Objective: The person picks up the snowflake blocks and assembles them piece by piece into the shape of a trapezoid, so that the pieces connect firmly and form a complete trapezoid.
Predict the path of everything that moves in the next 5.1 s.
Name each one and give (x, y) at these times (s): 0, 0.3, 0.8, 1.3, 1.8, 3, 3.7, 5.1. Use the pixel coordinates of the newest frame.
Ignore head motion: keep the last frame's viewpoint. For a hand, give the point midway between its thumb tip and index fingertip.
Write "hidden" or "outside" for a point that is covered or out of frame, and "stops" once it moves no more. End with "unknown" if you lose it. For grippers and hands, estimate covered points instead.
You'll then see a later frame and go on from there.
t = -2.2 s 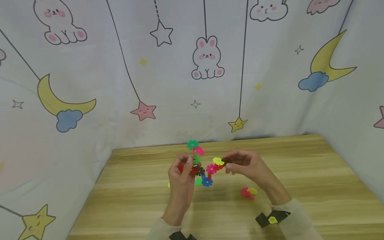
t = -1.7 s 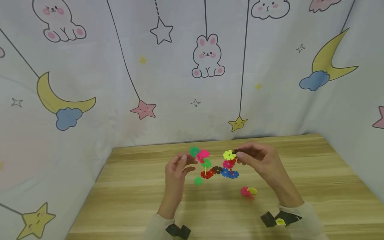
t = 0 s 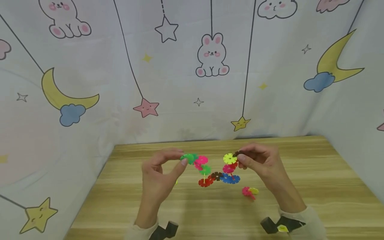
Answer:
large multicolored snowflake block assembly: (216, 172) (213, 179) (214, 182) (212, 183) (208, 178) (216, 172) (214, 178) (215, 203)
green snowflake block: (188, 159) (206, 169) (211, 172) (210, 171) (209, 168) (220, 160) (214, 165) (223, 193)
yellow snowflake block: hidden hidden hidden hidden hidden (176, 173) (195, 163) (205, 157)
left hand: (183, 158) (200, 168) (207, 172) (207, 171) (188, 156) (176, 174) (195, 163) (205, 159)
right hand: (234, 156) (228, 161) (225, 164) (223, 166) (223, 162) (234, 155) (229, 159) (224, 158)

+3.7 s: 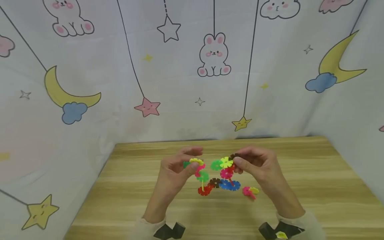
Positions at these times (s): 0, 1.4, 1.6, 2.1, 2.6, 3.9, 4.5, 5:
large multicolored snowflake block assembly: (215, 177) (216, 203) (216, 204) (214, 203) (212, 201) (212, 194) (217, 197) (232, 184)
green snowflake block: (215, 165) (225, 192) (225, 195) (223, 194) (220, 192) (217, 182) (221, 184) (240, 167)
yellow snowflake block: (196, 161) (207, 156) (205, 156) (212, 160) (208, 151) (222, 162) (210, 170) (233, 149)
left hand: (196, 163) (206, 158) (205, 159) (206, 159) (203, 155) (186, 153) (188, 154) (200, 148)
right hand: (230, 159) (225, 158) (228, 156) (233, 154) (235, 153) (223, 163) (211, 169) (233, 151)

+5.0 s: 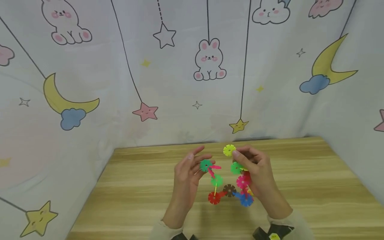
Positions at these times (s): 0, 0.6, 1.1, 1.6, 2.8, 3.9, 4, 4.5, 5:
large multicolored snowflake block assembly: (229, 185) (227, 179) (224, 178) (225, 178) (221, 171) (220, 173) (219, 172) stops
green snowflake block: (236, 168) (235, 165) (229, 167) (230, 168) (226, 156) (227, 161) (226, 160) (223, 158) (222, 158)
yellow snowflake block: (229, 151) (231, 149) (225, 158) (224, 159) (211, 153) (214, 158) (212, 157) (208, 154) (208, 155)
small pink and yellow snowflake block cluster: (248, 194) (248, 194) (248, 194) (248, 194) (248, 194) (248, 194) (248, 194) (248, 193) (250, 184)
left hand: (197, 150) (207, 158) (203, 157) (205, 158) (194, 154) (199, 157) (198, 156) (194, 155) (193, 155)
right hand: (229, 153) (231, 151) (226, 158) (224, 161) (231, 155) (241, 158) (244, 158) (236, 189) (239, 180)

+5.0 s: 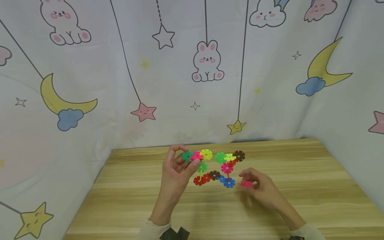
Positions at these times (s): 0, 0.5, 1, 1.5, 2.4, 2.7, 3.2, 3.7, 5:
large multicolored snowflake block assembly: (214, 171) (215, 172) (215, 173) (215, 179) (224, 177) (222, 179) (219, 180) (218, 181) (218, 178)
green snowflake block: (220, 158) (221, 158) (221, 161) (223, 170) (230, 164) (228, 166) (227, 169) (225, 170) (221, 164)
yellow snowflake block: (206, 155) (206, 155) (206, 157) (211, 160) (217, 161) (217, 163) (213, 164) (212, 164) (207, 162)
small pink and yellow snowflake block cluster: (247, 185) (251, 167) (249, 152) (248, 143) (232, 150) (229, 152) (225, 154) (224, 155) (217, 152)
left hand: (191, 155) (191, 156) (191, 157) (198, 155) (204, 164) (206, 164) (205, 163) (205, 164) (201, 157)
right hand: (237, 180) (240, 164) (245, 150) (245, 139) (232, 145) (229, 148) (225, 150) (225, 153) (222, 155)

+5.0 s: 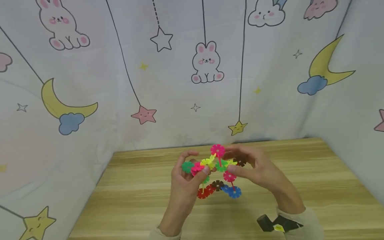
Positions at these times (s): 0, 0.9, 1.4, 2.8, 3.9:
large multicolored snowflake block assembly: (218, 181) (222, 188) (225, 187) stops
yellow snowflake block: (206, 164) (205, 178) hidden hidden hidden
small pink and yellow snowflake block cluster: (217, 155) (214, 168) (204, 166) (200, 166) (204, 167)
left hand: (201, 159) (213, 165) (204, 164) (199, 163) (204, 164)
right hand: (222, 157) (217, 170) (221, 166) (215, 169) (214, 169)

